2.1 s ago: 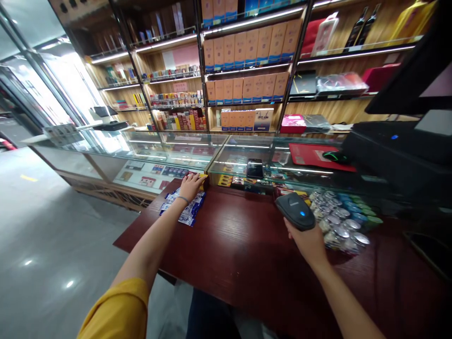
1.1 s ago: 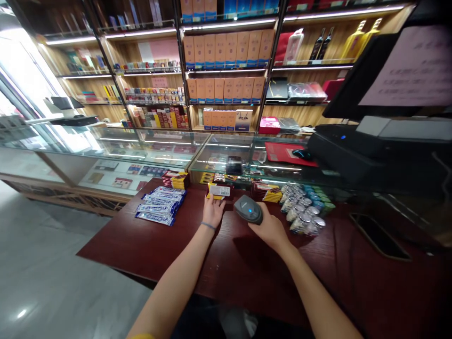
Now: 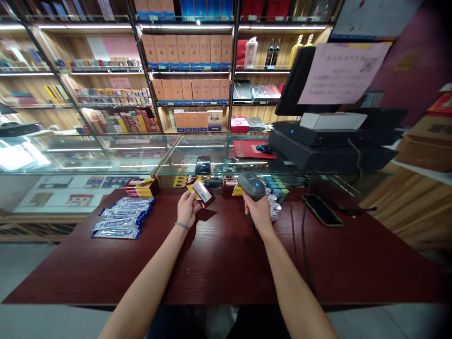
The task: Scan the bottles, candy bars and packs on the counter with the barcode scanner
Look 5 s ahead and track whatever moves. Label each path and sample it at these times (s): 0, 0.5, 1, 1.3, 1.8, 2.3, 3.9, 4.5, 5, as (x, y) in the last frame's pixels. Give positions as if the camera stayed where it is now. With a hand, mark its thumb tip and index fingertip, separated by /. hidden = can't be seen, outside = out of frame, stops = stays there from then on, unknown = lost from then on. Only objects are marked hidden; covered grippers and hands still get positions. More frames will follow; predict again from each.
black barcode scanner: (251, 188) (277, 184) (283, 184) (278, 185) (253, 185) (221, 196) hidden (229, 196) (267, 184)
red and yellow pack: (202, 192) (239, 182) (241, 182) (237, 181) stops
red and yellow pack: (143, 182) (143, 182) (143, 182) (143, 182) (143, 182) (145, 182) (186, 193) (187, 191) (221, 180)
left hand: (197, 191)/(196, 191) (240, 186)/(239, 186) (242, 191)/(246, 184) (238, 192)/(245, 182) (206, 194)/(206, 180) (152, 194)/(153, 182) (180, 193)/(183, 190) (188, 193)/(185, 188) (217, 185)/(219, 180)
right hand: (243, 193)/(247, 195) (265, 186)/(266, 197) (270, 186)/(271, 196) (265, 186)/(267, 197) (241, 190)/(244, 202) (214, 204)/(220, 205) unknown

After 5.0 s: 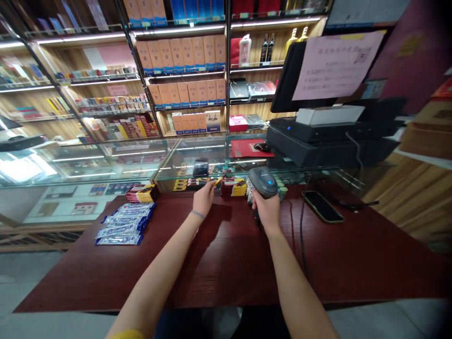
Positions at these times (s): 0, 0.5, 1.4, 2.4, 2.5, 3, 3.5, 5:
black barcode scanner: (263, 184) (278, 183) (255, 183) (224, 195) (224, 194) (222, 195) (213, 203) (295, 155)
red and yellow pack: (218, 182) (239, 181) (233, 181) (233, 181) (233, 181) (233, 181) (233, 181) hidden
red and yellow pack: (143, 188) (143, 188) (143, 188) (146, 189) (146, 190) (178, 192) (180, 191) (241, 179)
left hand: (215, 188)/(217, 182) (235, 189)/(242, 184) (210, 193)/(212, 183) (152, 196)/(153, 190) (151, 196)/(154, 190) (167, 198)/(170, 194) (171, 199)/(173, 195) (237, 188)/(244, 182)
right hand: (251, 188)/(256, 190) (265, 184)/(270, 192) (245, 188)/(248, 199) (223, 200)/(224, 194) (222, 201)/(222, 193) (220, 202)/(221, 192) (215, 214)/(214, 200) (283, 163)/(287, 168)

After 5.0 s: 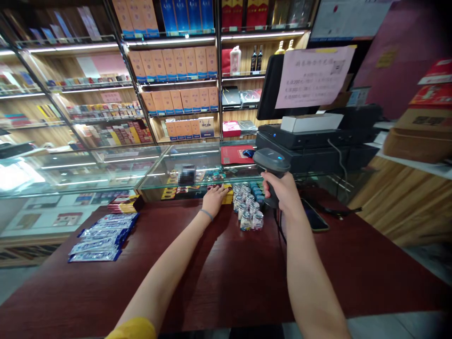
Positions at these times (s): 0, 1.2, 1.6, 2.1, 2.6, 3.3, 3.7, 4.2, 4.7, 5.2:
black barcode scanner: (271, 165) hidden (190, 205) (192, 203) (193, 203) (193, 204) (223, 177) (266, 162) (276, 160) (268, 162)
red and yellow pack: (225, 187) (213, 191) (213, 191) (213, 191) (213, 191) (213, 191) (213, 191) hidden hidden hidden
red and yellow pack: (127, 200) (127, 200) (128, 200) (126, 203) (155, 202) (157, 201) (167, 196) (221, 187) (225, 186) (221, 189)
left hand: (222, 196)/(230, 190) (139, 206)/(139, 194) (131, 213)/(131, 200) (122, 206)/(125, 200) (150, 208)/(150, 204) (155, 206)/(152, 204) (162, 195)/(163, 195) (217, 191)/(221, 188) (224, 196)/(229, 190) (218, 198)/(222, 187)

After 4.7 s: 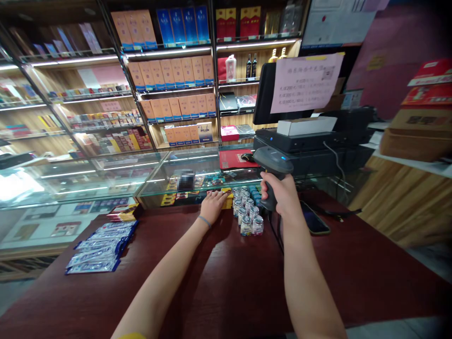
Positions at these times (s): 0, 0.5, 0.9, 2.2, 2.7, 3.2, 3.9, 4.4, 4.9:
black barcode scanner: (273, 165) (265, 167) (223, 182) hidden (187, 215) (188, 216) (232, 176) (263, 168) (265, 167)
red and yellow pack: (124, 209) (124, 209) (124, 209) (136, 206) (163, 210) (165, 209) (180, 198) (224, 191) (225, 191)
left hand: (223, 201)/(229, 195) (218, 203)/(221, 192) (172, 205)/(171, 195) (131, 210)/(132, 204) (151, 216)/(149, 215) (152, 216)/(150, 215) (173, 201)/(167, 196) (222, 198)/(224, 193) (230, 203)/(232, 194)
right hand: (259, 172)/(265, 177) (250, 174)/(256, 180) (211, 192)/(218, 203) unknown

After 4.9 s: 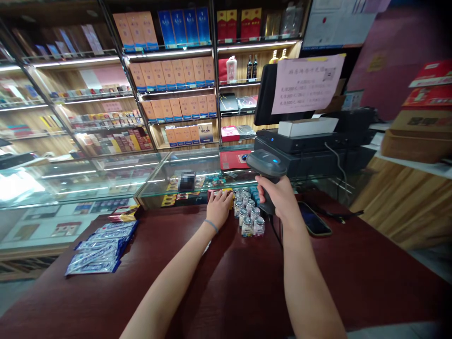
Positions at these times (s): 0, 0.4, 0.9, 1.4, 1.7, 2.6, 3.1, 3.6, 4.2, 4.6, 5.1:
black barcode scanner: (267, 169) (260, 169) (218, 188) (189, 214) (186, 218) (190, 212) (187, 221) (191, 206) (236, 176) (266, 169) (267, 169)
red and yellow pack: (124, 210) (124, 210) (124, 210) (124, 210) (128, 211) (155, 210) (158, 210) (157, 212) (190, 190) (226, 192) (225, 190)
left hand: (231, 204)/(233, 195) (224, 205)/(223, 195) (148, 217)/(145, 210) (133, 220)/(129, 209) (137, 220)/(135, 209) (142, 216)/(147, 211) (144, 215)/(151, 209) (154, 215)/(151, 212) (189, 196)/(188, 188) (228, 199)/(233, 194) (232, 203)/(235, 193)
right hand: (255, 176)/(261, 186) (247, 177)/(254, 186) (205, 196)/(211, 205) (181, 227)/(186, 218) (180, 231)/(185, 218) (185, 225)/(189, 212) (187, 233)/(187, 219) (189, 219)/(193, 207) (227, 185)/(234, 188) (254, 176)/(260, 181) (255, 176)/(262, 182)

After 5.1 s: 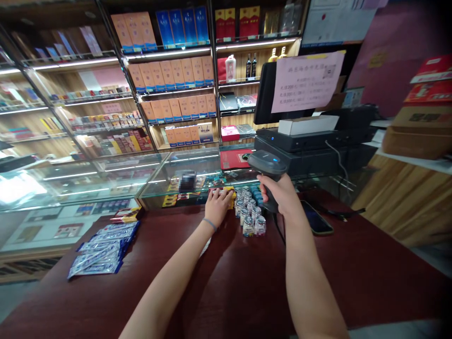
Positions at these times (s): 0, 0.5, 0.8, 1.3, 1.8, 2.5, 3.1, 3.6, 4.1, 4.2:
black barcode scanner: (268, 169) (251, 172) (207, 188) (178, 219) (179, 219) (182, 217) (185, 215) (216, 185) (258, 168) (265, 168)
red and yellow pack: (125, 214) (125, 214) (125, 214) (125, 214) (132, 214) (149, 212) (153, 212) (158, 209) (211, 189) (222, 188)
left hand: (233, 203)/(235, 193) (208, 203)/(209, 190) (158, 210)/(158, 200) (139, 221)/(133, 210) (138, 222)/(137, 215) (141, 218)/(144, 214) (144, 216)/(149, 213) (159, 212)/(158, 208) (211, 195)/(214, 189) (220, 196)/(224, 190)
right hand: (256, 175)/(263, 182) (237, 180)/(244, 187) (197, 198)/(205, 208) (174, 233)/(178, 220) (175, 232)/(178, 218) unknown

